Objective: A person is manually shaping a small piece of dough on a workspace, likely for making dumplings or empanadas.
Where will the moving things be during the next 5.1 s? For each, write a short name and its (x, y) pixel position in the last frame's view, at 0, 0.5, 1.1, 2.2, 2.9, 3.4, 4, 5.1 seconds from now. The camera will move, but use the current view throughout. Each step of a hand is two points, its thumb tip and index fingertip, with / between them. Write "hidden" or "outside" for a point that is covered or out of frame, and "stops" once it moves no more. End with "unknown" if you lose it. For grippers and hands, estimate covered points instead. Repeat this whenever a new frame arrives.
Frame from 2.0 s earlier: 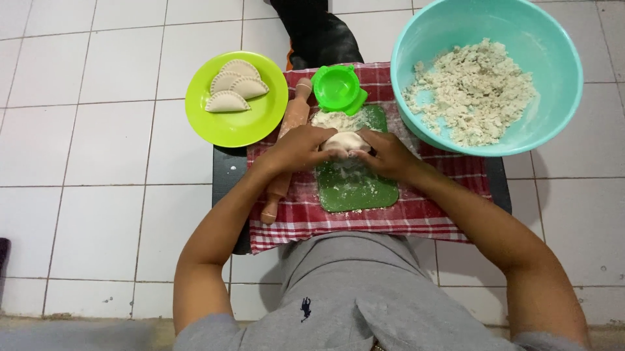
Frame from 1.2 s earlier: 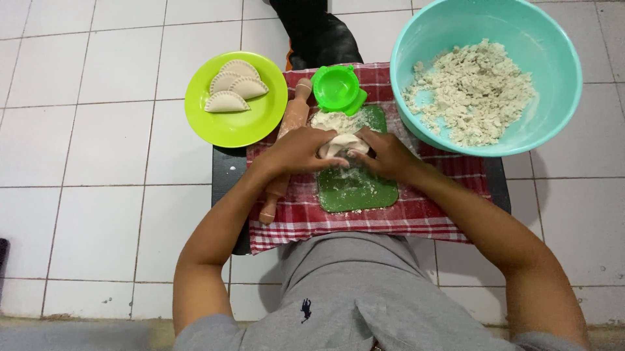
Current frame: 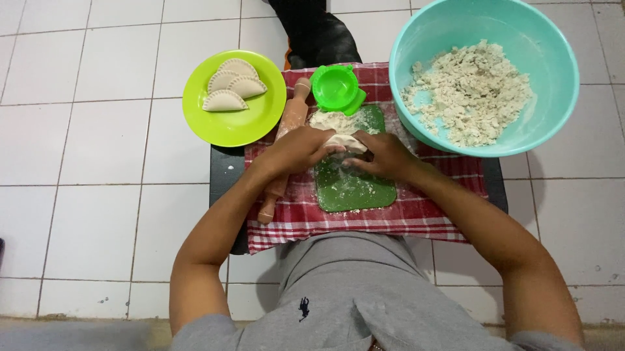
small piece of white dough: (347, 143) (346, 143) (345, 144) (347, 147) (349, 137) (348, 138) (347, 131) (345, 142)
left hand: (338, 148)/(333, 141) (339, 150)/(339, 137) (342, 153)/(337, 139) (339, 151)/(338, 142) (333, 135)/(339, 138) (336, 152)/(331, 138) (338, 131)/(341, 117) (340, 153)/(352, 146)
right hand: (348, 155)/(352, 144) (350, 152)/(353, 144) (351, 150)/(352, 146) (348, 155)/(352, 146) (357, 137)/(356, 141) (357, 135)/(352, 140) (359, 137)/(354, 131) (360, 133)/(354, 131)

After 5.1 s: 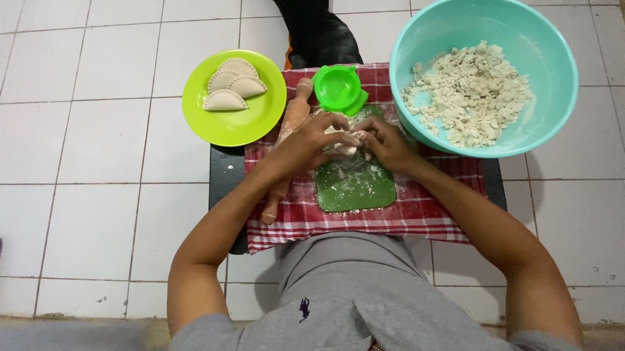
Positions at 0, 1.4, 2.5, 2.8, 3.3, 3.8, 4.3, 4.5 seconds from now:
small piece of white dough: (345, 142) (344, 156) (346, 154) (343, 151) (348, 151) (341, 150) stops
left hand: (340, 154)/(352, 146) (342, 167)/(342, 153) (340, 154)/(345, 147) (340, 163)/(339, 143) (339, 157)/(346, 143) (344, 165)/(339, 151) (339, 153)/(337, 144) (339, 150)/(338, 145)
right hand: (360, 134)/(354, 131) (347, 154)/(344, 156) (343, 166)/(345, 153) (349, 156)/(348, 161) (348, 158)/(348, 158) (352, 151)/(348, 156) stops

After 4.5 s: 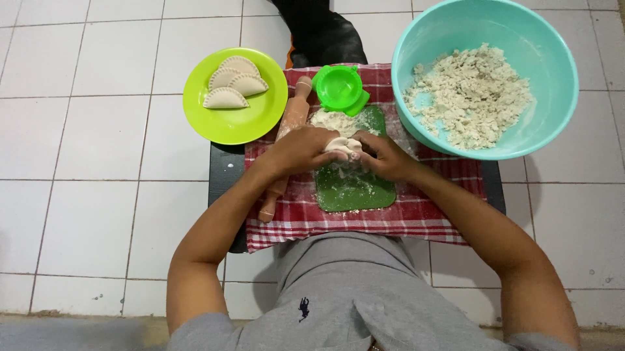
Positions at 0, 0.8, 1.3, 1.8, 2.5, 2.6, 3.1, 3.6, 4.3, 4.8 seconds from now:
right hand: (352, 150)/(349, 151) (351, 152)/(348, 145) (355, 143)/(351, 148) (352, 151)/(354, 156) (357, 145)/(351, 151) (358, 145)/(350, 150) (353, 151)/(348, 143) (352, 156)/(347, 134) (348, 158)/(346, 138) (358, 139)/(349, 152)

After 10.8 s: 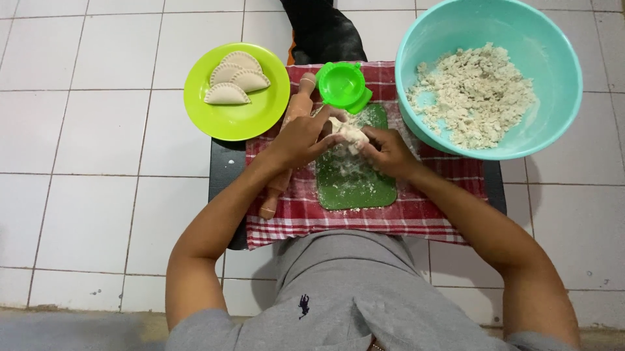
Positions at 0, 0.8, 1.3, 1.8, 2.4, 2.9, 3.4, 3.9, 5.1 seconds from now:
small piece of white dough: (351, 135) (347, 142) (349, 148) (347, 150) (347, 151) (347, 153) (347, 151) (346, 142) (352, 152)
left hand: (344, 137)/(343, 122) (340, 136)/(341, 139) (341, 146)/(346, 140) (345, 156)/(342, 147) (343, 146)/(347, 137) (345, 155)/(342, 147) (337, 147)/(353, 135) (342, 149)/(341, 131) (349, 161)/(337, 155)
right hand: (355, 141)/(356, 149) (352, 145)/(351, 150) (348, 152)/(352, 153) (348, 158)/(348, 159) (348, 160)/(351, 159) (353, 148)/(354, 159) (351, 144)/(352, 150) (357, 135)/(356, 149) (353, 146)/(351, 155)

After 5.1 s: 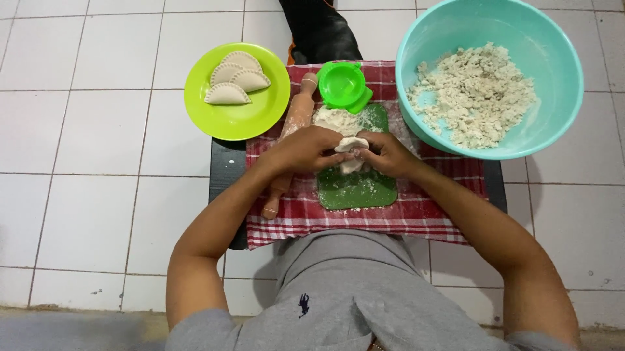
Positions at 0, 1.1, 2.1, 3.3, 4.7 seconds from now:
left hand: (349, 160)/(336, 155) (352, 157)/(333, 151) (352, 148)/(343, 143) (345, 142)/(350, 136) (348, 145)/(341, 145)
right hand: (353, 146)/(351, 155) (356, 142)/(358, 156) (354, 146)/(348, 155) (350, 151)/(339, 149) (351, 149)/(341, 151)

